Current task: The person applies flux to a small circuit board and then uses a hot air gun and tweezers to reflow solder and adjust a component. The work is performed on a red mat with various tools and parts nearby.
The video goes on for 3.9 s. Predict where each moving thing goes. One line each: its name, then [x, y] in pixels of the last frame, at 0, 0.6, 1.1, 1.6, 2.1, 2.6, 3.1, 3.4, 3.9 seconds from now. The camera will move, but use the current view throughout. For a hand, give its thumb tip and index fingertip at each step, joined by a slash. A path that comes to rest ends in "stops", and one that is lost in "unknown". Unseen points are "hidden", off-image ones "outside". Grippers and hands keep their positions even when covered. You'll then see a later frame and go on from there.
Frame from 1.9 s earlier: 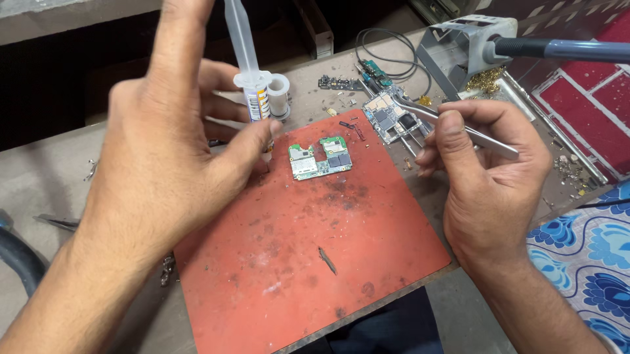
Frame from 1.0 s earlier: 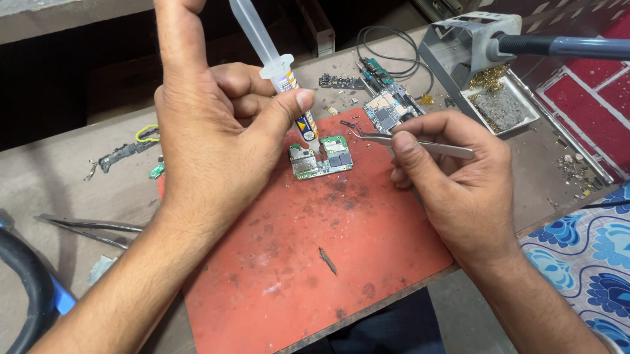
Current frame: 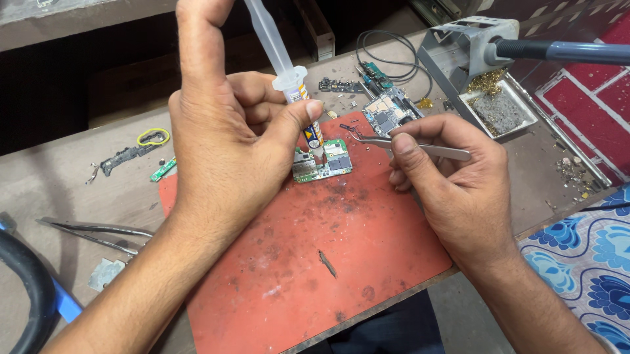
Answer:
left hand: [302, 97]/outside [299, 99]/outside [307, 99]/outside [313, 99]/outside [305, 106]/[242, 1] [296, 103]/outside [297, 104]/outside [305, 98]/outside [311, 98]/outside

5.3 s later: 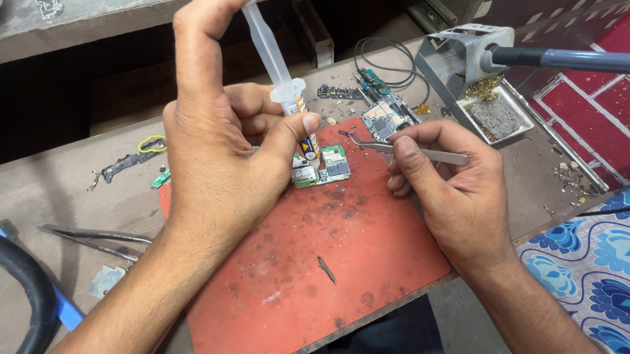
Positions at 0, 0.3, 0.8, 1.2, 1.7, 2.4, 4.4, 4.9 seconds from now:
flux syringe: [288, 94] [287, 96] [285, 99] [282, 100] stops

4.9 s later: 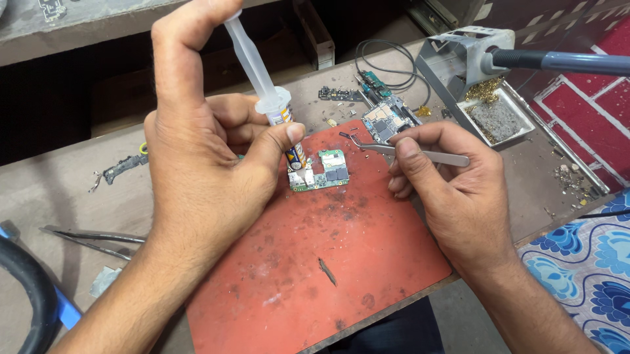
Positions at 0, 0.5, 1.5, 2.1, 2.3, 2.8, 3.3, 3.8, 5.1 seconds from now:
flux syringe: [275, 104] [277, 103] [270, 91] [268, 92] [266, 91] [265, 90] [270, 91] [256, 91] [246, 92]
curved silver tweezers: [412, 153] [412, 153] [411, 153] [391, 161] [389, 172] [382, 177] stops
left hand: [282, 117]/[223, 12] [285, 118]/[227, 10] [274, 102]/[205, 9] [271, 105]/[206, 11] [273, 103]/[206, 10] [271, 104]/[204, 7] [273, 102]/[209, 7] [259, 103]/[188, 8] [256, 101]/[177, 10]
right hand: [404, 144]/[394, 146] [404, 144]/[393, 146] [402, 144]/[391, 145] [380, 163]/[371, 150] [376, 173]/[371, 170] [374, 180]/[369, 178] [376, 180]/[369, 178] stops

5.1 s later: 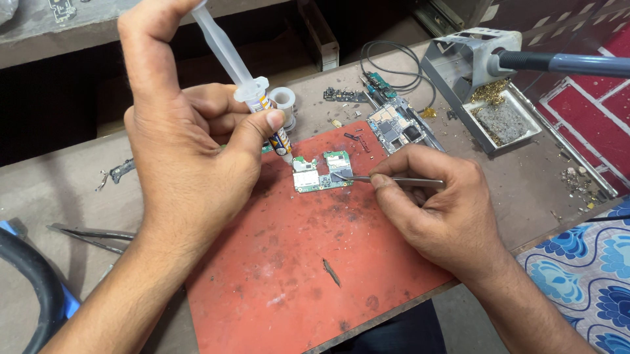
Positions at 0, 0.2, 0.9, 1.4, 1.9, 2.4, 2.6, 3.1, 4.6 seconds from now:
flux syringe: [252, 93] [251, 92] [248, 89] [246, 84] [250, 82] [252, 82] [258, 82] [259, 85] [270, 84]
left hand: [262, 103]/[187, 14] [263, 103]/[186, 15] [257, 103]/[179, 10] [255, 98]/[169, 6] [259, 97]/[170, 3] [262, 97]/[173, 2] [265, 98]/outside [267, 98]/outside [276, 100]/[200, 1]

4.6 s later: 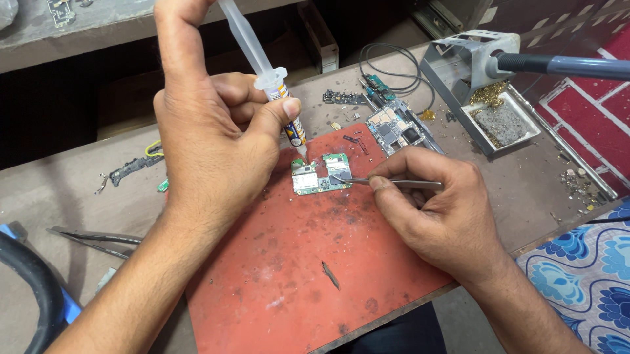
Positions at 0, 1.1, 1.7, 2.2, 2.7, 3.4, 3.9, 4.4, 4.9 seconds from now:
flux syringe: [272, 83] [285, 88] [290, 90] [287, 91] [271, 78] [266, 65] [360, 63] [371, 63] [360, 77]
curved silver tweezers: [388, 182] [390, 182] [389, 182] [389, 182] [390, 181] [408, 164] [445, 148] [440, 149] [430, 153]
left hand: [278, 99]/[202, 0] [283, 102]/[234, 1] [283, 102]/[242, 5] [285, 104]/[236, 5] [281, 96]/[185, 1] [275, 85]/outside [331, 91]/[342, 60] [340, 91]/[354, 71] [332, 96]/[356, 65]
right hand: [382, 185]/[376, 183] [381, 185]/[375, 184] [381, 185]/[375, 184] [381, 185]/[375, 183] [382, 183]/[378, 183] [397, 164]/[392, 161] [431, 146]/[427, 140] [427, 148]/[422, 139] [418, 153]/[420, 142]

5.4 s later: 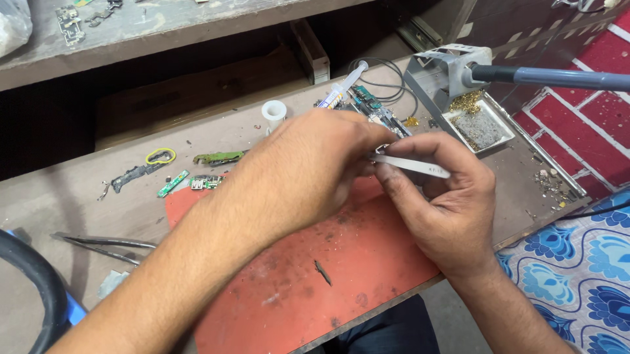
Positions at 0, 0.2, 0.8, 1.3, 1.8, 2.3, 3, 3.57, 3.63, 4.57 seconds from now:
curved silver tweezers: [406, 163] [395, 163] [399, 168] [381, 178] [372, 173] [378, 174] [407, 158] [432, 135] [433, 136] hidden
left hand: [368, 176]/[377, 152] [345, 170]/[374, 157] [344, 174]/[346, 169] [318, 177]/[326, 172] [315, 168]/[321, 154] [309, 157]/[295, 162] [37, 55]/[38, 48] [5, 48]/outside [1, 47]/outside outside
right hand: [383, 169]/[389, 148] [384, 175]/[396, 145] [389, 176]/[404, 154] [381, 186]/[383, 168] [380, 185]/[381, 165] [378, 181]/[381, 166] [396, 158]/[398, 150] [426, 141]/[431, 129] [427, 137]/[430, 130] unknown

